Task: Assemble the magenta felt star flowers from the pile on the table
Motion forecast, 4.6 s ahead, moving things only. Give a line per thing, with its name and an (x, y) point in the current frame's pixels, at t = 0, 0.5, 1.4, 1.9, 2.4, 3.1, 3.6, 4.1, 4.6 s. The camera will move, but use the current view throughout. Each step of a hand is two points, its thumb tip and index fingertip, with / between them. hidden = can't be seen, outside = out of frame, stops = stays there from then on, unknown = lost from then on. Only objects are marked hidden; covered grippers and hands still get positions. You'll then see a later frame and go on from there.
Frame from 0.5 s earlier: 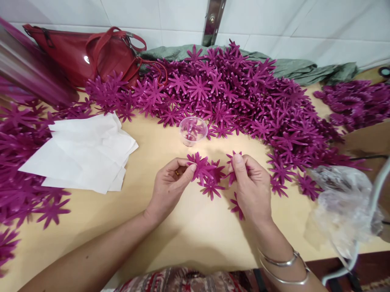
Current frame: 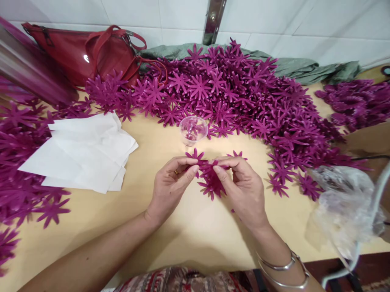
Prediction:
stack of magenta felt flowers: (198, 161) (195, 162) (213, 178) (237, 217) (214, 179) (208, 174) (204, 170) stops
small cluster of magenta felt flowers: (212, 183) (212, 183) (212, 183) (147, 176) (149, 173) stops
magenta felt flower: (210, 169) (224, 169) hidden hidden hidden hidden hidden hidden hidden
left hand: (200, 166)/(198, 162) (194, 162)/(197, 160) (200, 188)/(211, 182) (223, 240)/(238, 229) (208, 186)/(216, 181) (211, 181)/(203, 173) (200, 168)/(197, 172) (196, 167)/(194, 164) (202, 172)/(200, 161)
right hand: (215, 166)/(215, 166) (218, 162)/(221, 167) (213, 192)/(231, 159) (151, 190)/(156, 156) (236, 176)/(231, 165) (213, 180)/(213, 178) (230, 166)/(228, 166) (233, 164)/(231, 166) (228, 166)/(229, 175)

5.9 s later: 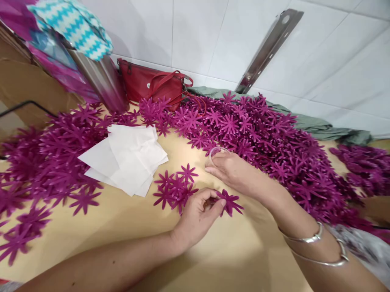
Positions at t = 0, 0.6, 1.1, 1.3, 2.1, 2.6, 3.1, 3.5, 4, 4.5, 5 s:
stack of magenta felt flowers: (229, 202) (224, 194) (226, 198) (225, 197) (231, 202) (266, 258) (226, 196) (226, 195) (229, 200) stops
magenta felt flower: hidden hidden (238, 193) (240, 193) (258, 187) (207, 199) hidden hidden hidden hidden hidden
magenta felt flower: hidden hidden hidden hidden hidden hidden hidden hidden (240, 191) (258, 186) (263, 194)
left hand: (225, 199)/(222, 206) (223, 193)/(222, 199) (224, 197)/(227, 195) (223, 198)/(227, 193) (228, 207)/(238, 203) (250, 265)/(276, 277) (225, 199)/(224, 187) (228, 200)/(220, 182) (224, 200)/(222, 185) (226, 200)/(228, 198) (225, 201)/(228, 198)
right hand: (204, 168)/(213, 175) (234, 219)/(226, 208) (239, 191)/(238, 189) (241, 191)/(242, 189) (260, 189)/(249, 201) (235, 194)/(232, 187) (228, 200)/(231, 191) (228, 200)/(229, 192) (244, 192)/(240, 195) (263, 186)/(256, 187) (259, 188)/(258, 195)

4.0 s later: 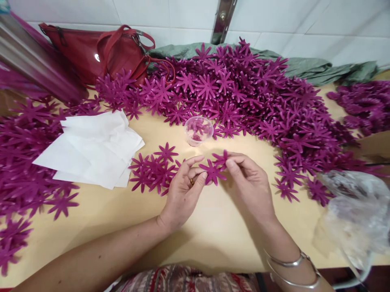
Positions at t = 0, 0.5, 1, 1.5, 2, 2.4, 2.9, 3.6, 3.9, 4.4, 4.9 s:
stack of magenta felt flowers: (213, 172) (213, 169) (214, 171) (214, 171) (214, 171) (214, 171) (216, 173) (238, 208) (242, 235) (209, 172) (205, 167)
magenta felt flower: (223, 160) (242, 151) (247, 158) (187, 169) hidden hidden hidden hidden hidden hidden hidden
magenta felt flower: hidden hidden hidden hidden hidden hidden hidden (260, 158) (182, 176) hidden hidden
left hand: (207, 173)/(204, 158) (208, 173)/(210, 170) (208, 174)/(211, 170) unknown
right hand: (226, 160)/(223, 164) (246, 150)/(240, 152) (242, 152)/(243, 160) (192, 181)/(188, 160) (184, 183)/(170, 171) (217, 174)/(218, 170) (226, 167)/(227, 168) (261, 155)/(261, 155) (200, 185)/(184, 165) (207, 173)/(203, 166) (206, 167)/(205, 165)

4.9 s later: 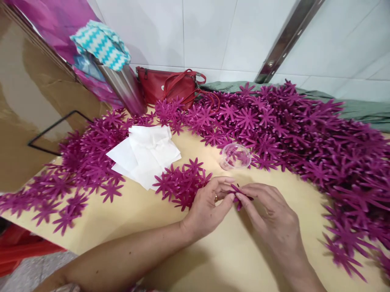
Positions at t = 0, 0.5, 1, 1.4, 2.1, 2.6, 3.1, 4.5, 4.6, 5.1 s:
stack of magenta felt flowers: (239, 195) (240, 194) (241, 194) (238, 194) (268, 289) outside outside (244, 196) (245, 195) (242, 195)
magenta felt flower: hidden hidden (260, 188) (279, 181) (260, 194) (245, 198) (215, 192) hidden hidden hidden
left hand: (236, 196)/(236, 183) (238, 192)/(231, 180) (234, 190)/(229, 180) (226, 187)/(228, 180) (263, 270)/(279, 269) (258, 282)/(283, 285) (258, 284)/(285, 289) (241, 193)/(235, 195) (239, 191)/(233, 194) (236, 189)/(229, 192)
right hand: (240, 194)/(239, 192) (243, 193)/(240, 192) (263, 183)/(259, 188) (311, 175)/(280, 172) (253, 186)/(254, 188) (238, 187)/(250, 207) (228, 191)/(216, 183) (246, 193)/(244, 197) (249, 189)/(248, 195) (303, 174)/(276, 173)

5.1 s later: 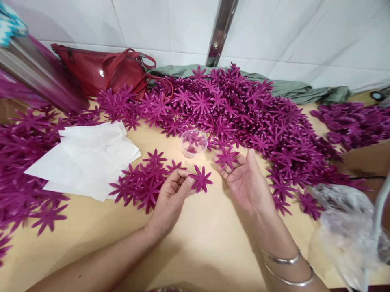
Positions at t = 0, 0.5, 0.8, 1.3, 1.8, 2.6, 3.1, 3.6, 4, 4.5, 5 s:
stack of magenta felt flowers: (200, 179) (232, 234) (234, 243) (231, 242) (208, 188) (206, 185) (206, 187) (205, 186) (204, 186) (207, 181) (203, 179)
magenta felt flower: (227, 157) (231, 163) (184, 183) hidden hidden hidden hidden hidden hidden hidden hidden
magenta felt flower: hidden hidden hidden hidden hidden (227, 188) (225, 187) (174, 175) hidden hidden hidden
left hand: (194, 175)/(190, 180) (226, 236)/(228, 239) (224, 245)/(229, 249) (222, 242)/(230, 239) (203, 184)/(202, 188) (198, 180)/(196, 183) (199, 181)/(197, 184) (221, 219)/(221, 220) (199, 180)/(196, 186) (202, 183)/(201, 188) (194, 176)/(190, 181)
right hand: (246, 148)/(228, 151) (227, 160)/(226, 168) (185, 183)/(191, 196) (154, 193)/(165, 196) (205, 192)/(210, 187) (245, 170)/(233, 168) (221, 184)/(220, 182) (199, 194)/(193, 167) (198, 186)/(204, 179) (210, 177)/(210, 181) (263, 157)/(235, 156)

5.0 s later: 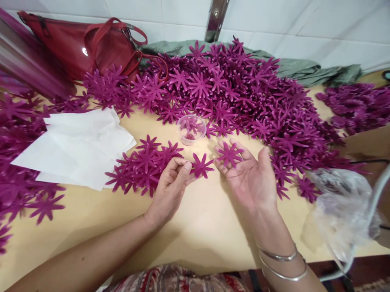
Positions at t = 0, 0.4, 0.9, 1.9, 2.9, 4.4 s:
stack of magenta felt flowers: (201, 166) (207, 176) (230, 280) (202, 171) (202, 168) (188, 164)
magenta felt flower: (230, 154) (242, 151) (169, 157) hidden hidden hidden
left hand: (192, 163)/(188, 168) (195, 170)/(195, 176) (239, 267)/(227, 264) (198, 168)/(198, 169) (194, 163)/(191, 168) (164, 166)/(157, 145)
right hand: (265, 141)/(234, 142) (240, 149)/(240, 146) (180, 190)/(174, 173) (204, 168)/(202, 171) (241, 146)/(234, 146) (229, 150)/(229, 142)

